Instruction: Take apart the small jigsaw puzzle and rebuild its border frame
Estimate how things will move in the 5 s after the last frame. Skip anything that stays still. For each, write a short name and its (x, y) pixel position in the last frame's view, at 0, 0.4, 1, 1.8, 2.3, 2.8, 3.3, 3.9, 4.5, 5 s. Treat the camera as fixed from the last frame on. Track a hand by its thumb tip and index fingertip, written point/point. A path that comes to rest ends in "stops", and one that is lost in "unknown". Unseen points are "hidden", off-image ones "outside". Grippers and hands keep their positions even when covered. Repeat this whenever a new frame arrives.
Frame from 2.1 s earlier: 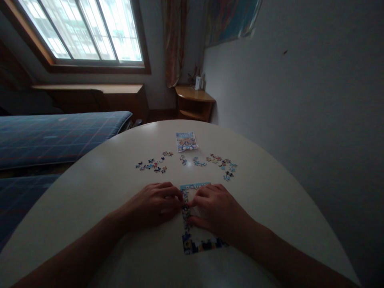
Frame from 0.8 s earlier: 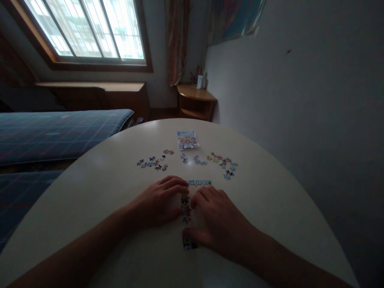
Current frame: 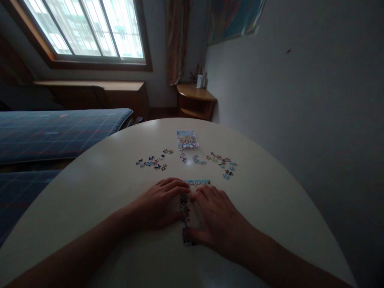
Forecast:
left hand: (182, 214)/(191, 195) (181, 206)/(188, 191) (180, 205)/(189, 190) (180, 202)/(188, 188) (183, 209)/(189, 187) (183, 208)/(188, 186) (183, 206)/(188, 184) (183, 204)/(188, 184) stops
right hand: (186, 235)/(190, 204) (200, 205)/(201, 190) (212, 200)/(206, 183) (214, 203)/(208, 179) (212, 205)/(207, 177) (215, 191)/(211, 172) (220, 172)/(220, 159) (222, 174)/(222, 161) (222, 173)/(219, 165) (220, 177)/(219, 172)

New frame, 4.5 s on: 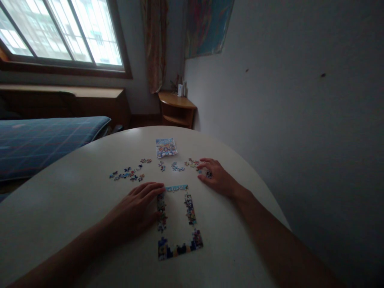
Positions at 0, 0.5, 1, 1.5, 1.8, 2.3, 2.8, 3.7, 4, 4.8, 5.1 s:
light blue puzzle piece: hidden (195, 176) (195, 178) (195, 180) (195, 175) (192, 177) (190, 181) (187, 188) (187, 188) (187, 190) (186, 191)
right hand: (199, 176)/(196, 169) (198, 180)/(196, 175) (198, 180)/(196, 177) (197, 181)/(191, 176) (195, 173)/(194, 172) (195, 175)/(191, 173) (195, 182)/(187, 180) (184, 189)/(185, 189) (186, 189)/(188, 189) (187, 202)/(184, 185) (187, 202)/(184, 186)

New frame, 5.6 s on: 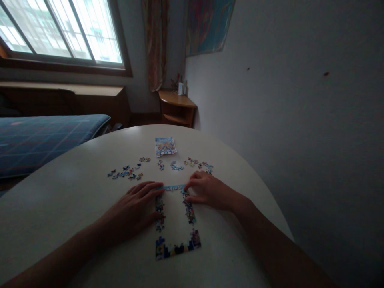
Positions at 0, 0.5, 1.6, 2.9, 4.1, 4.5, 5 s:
right hand: (186, 201)/(184, 192) (188, 200)/(182, 194) (206, 167)/(202, 162) (212, 172)/(212, 172) (215, 168)/(212, 167) (207, 172)/(207, 169) (197, 174)/(195, 163)

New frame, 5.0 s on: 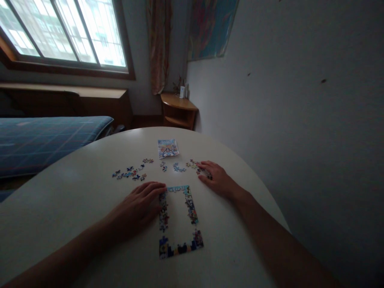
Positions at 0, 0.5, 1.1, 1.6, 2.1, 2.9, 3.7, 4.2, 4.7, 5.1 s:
pale blue patterned puzzle piece: (163, 164) (163, 164) (163, 163) (155, 174) (158, 173) (179, 186) (183, 195) hidden hidden hidden
left hand: (159, 206)/(168, 191) (159, 204)/(168, 191) (158, 169)/(168, 162) (153, 174)/(156, 176) (156, 177)/(161, 171) (179, 188)/(176, 187) (184, 194)/(180, 187) (191, 240)/(195, 201) (195, 240)/(197, 201) (196, 240)/(197, 200)
right hand: (199, 176)/(197, 165) (198, 173)/(195, 167) (198, 172)/(195, 167) (198, 173)/(195, 167) (197, 172)/(195, 167) (184, 187)/(177, 184) (185, 197)/(185, 196) (204, 226)/(207, 229) stops

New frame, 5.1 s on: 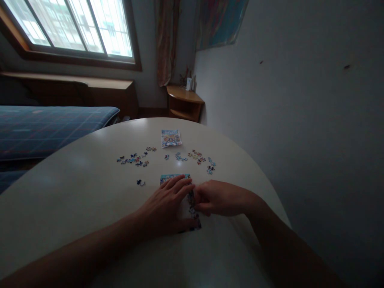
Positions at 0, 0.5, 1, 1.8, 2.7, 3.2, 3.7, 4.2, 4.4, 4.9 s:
left hand: (194, 224)/(197, 188) (194, 223)/(197, 188) (192, 225)/(197, 188) (195, 222)/(197, 192) (187, 203)/(193, 194) (190, 215)/(195, 192) (194, 226)/(195, 191) (194, 220)/(195, 192) stops
right hand: (202, 210)/(206, 215) (198, 207)/(203, 208) (198, 209)/(199, 207) (197, 211)/(195, 207) (196, 211)/(196, 208) (201, 216)/(202, 213) (203, 212)/(202, 213) (203, 212)/(200, 212) (201, 210)/(199, 210) (196, 211)/(201, 213)

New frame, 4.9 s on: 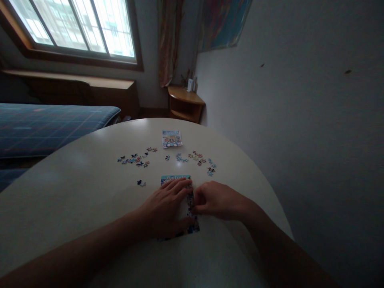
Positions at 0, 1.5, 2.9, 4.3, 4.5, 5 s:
left hand: (191, 221)/(195, 194) (170, 235)/(173, 183) (154, 215)/(171, 196) (141, 177)/(144, 172) (144, 181)/(149, 167) (139, 181)/(147, 174)
right hand: (196, 213)/(200, 214) (189, 182)/(178, 173) stops

